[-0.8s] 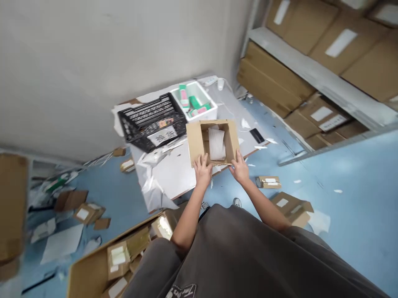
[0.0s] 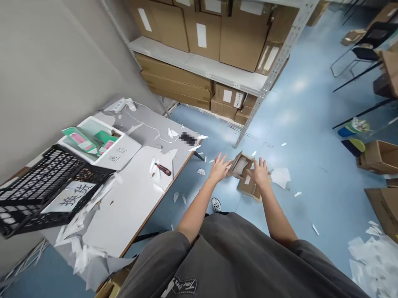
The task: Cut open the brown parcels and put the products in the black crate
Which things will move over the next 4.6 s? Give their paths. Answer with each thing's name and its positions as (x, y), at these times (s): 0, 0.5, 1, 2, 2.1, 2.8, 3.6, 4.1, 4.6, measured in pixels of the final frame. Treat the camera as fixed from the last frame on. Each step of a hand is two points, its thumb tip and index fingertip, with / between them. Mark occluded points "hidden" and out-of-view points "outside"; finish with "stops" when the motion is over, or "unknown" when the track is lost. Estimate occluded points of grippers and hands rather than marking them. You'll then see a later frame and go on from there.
small taped brown parcel: outside outside outside outside outside outside (88, 229) (125, 216) (114, 218)
left hand: (227, 169)/(231, 161) (152, 213)/(142, 204) outside outside outside outside (113, 237)/(91, 238) (137, 234)/(126, 224) (121, 229)/(111, 223)
right hand: (248, 169)/(252, 160) (170, 180)/(162, 169) outside outside outside outside (117, 229)/(104, 226) (147, 220)/(136, 215) (128, 219)/(121, 212)

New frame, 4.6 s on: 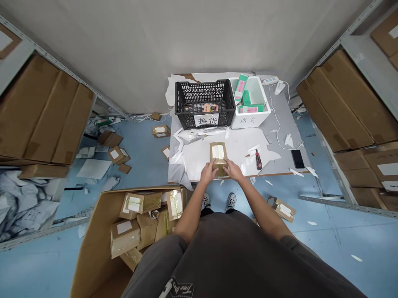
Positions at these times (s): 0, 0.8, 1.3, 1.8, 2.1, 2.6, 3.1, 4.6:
left hand: (217, 169)/(215, 158) (220, 173)/(218, 160) (214, 158)/(214, 151) (217, 178)/(216, 165) (215, 162)/(212, 155) (215, 167)/(212, 153) (214, 157)/(212, 150) (214, 176)/(210, 163)
right hand: (225, 168)/(224, 158) (227, 171)/(225, 160) (223, 157)/(221, 150) (225, 178)/(223, 167) (224, 160)/(222, 154) (223, 164)/(220, 153) (224, 153)/(222, 147) (225, 175)/(224, 165)

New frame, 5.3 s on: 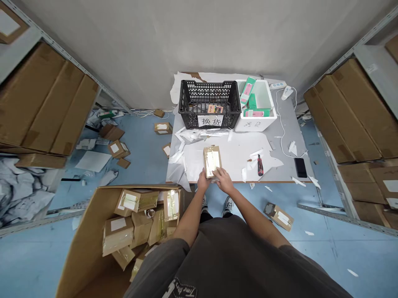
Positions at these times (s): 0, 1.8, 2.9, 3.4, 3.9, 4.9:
red and black utility knife: (260, 166) (260, 166) (261, 164) (262, 160) (220, 148) (216, 158)
left hand: (213, 177)/(206, 166) (215, 179)/(204, 165) (216, 172)/(209, 159) (216, 173)/(209, 160) (209, 162)/(203, 146) (213, 161)/(203, 149)
right hand: (218, 180)/(212, 170) (218, 180)/(213, 172) (263, 166)/(264, 162) (260, 165)/(263, 161) (220, 152)/(220, 145) (217, 165)/(214, 157)

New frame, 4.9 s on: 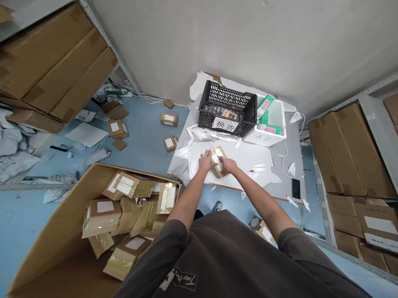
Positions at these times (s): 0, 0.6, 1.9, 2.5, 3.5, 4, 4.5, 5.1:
red and black utility knife: (222, 161) (232, 177) (241, 177) (238, 172) (236, 177) (240, 175) (239, 172) (237, 169)
left hand: (219, 162)/(211, 149) (218, 162)/(211, 149) (227, 175)/(225, 167) (225, 176)/(225, 167) (226, 177)/(225, 167) (223, 167)/(227, 159) stops
right hand: (223, 167)/(220, 159) (234, 184)/(230, 175) (240, 174)/(238, 174) (236, 170)/(236, 174) (235, 175)/(236, 180) (243, 174)/(239, 177) (237, 173)/(238, 171) (237, 172)/(237, 171)

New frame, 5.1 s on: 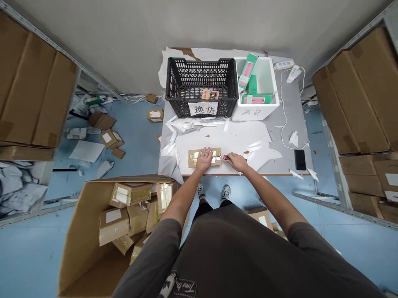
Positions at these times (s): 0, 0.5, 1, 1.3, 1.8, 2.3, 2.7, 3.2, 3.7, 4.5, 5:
small taped brown parcel: (205, 157) (206, 157) (206, 158) (204, 157) (202, 157) (194, 157) stops
red and black utility knife: (227, 157) (229, 155) (218, 157) (213, 145) (215, 158) (218, 156) (215, 160) (215, 160) (218, 166) stops
left hand: (212, 157)/(214, 151) (213, 157)/(214, 152) (203, 159)/(202, 149) (203, 159)/(195, 151) (200, 166)/(206, 163) (204, 167)/(203, 155) stops
right hand: (227, 160)/(228, 159) (231, 158)/(232, 156) (214, 159)/(218, 158) (210, 149)/(213, 147) (211, 163)/(214, 159) (216, 158)/(218, 158) (216, 161)/(216, 160) (216, 162)/(217, 162) (214, 165)/(217, 167) stops

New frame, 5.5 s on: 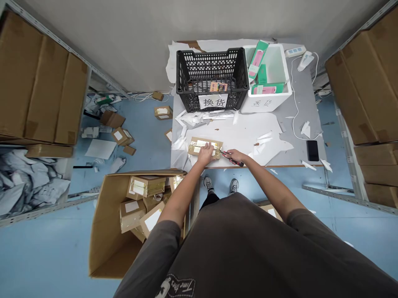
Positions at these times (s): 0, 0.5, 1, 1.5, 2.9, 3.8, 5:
red and black utility knife: (229, 157) (229, 162) (237, 158) (231, 155) (229, 140) stops
left hand: (214, 160)/(214, 149) (213, 160)/(213, 148) (212, 149)/(217, 142) (213, 151)/(217, 143) (216, 138)/(216, 135) stops
right hand: (223, 156)/(227, 157) (221, 161)/(225, 162) (236, 154)/(236, 159) (231, 153)/(231, 157) (226, 140)/(229, 140) stops

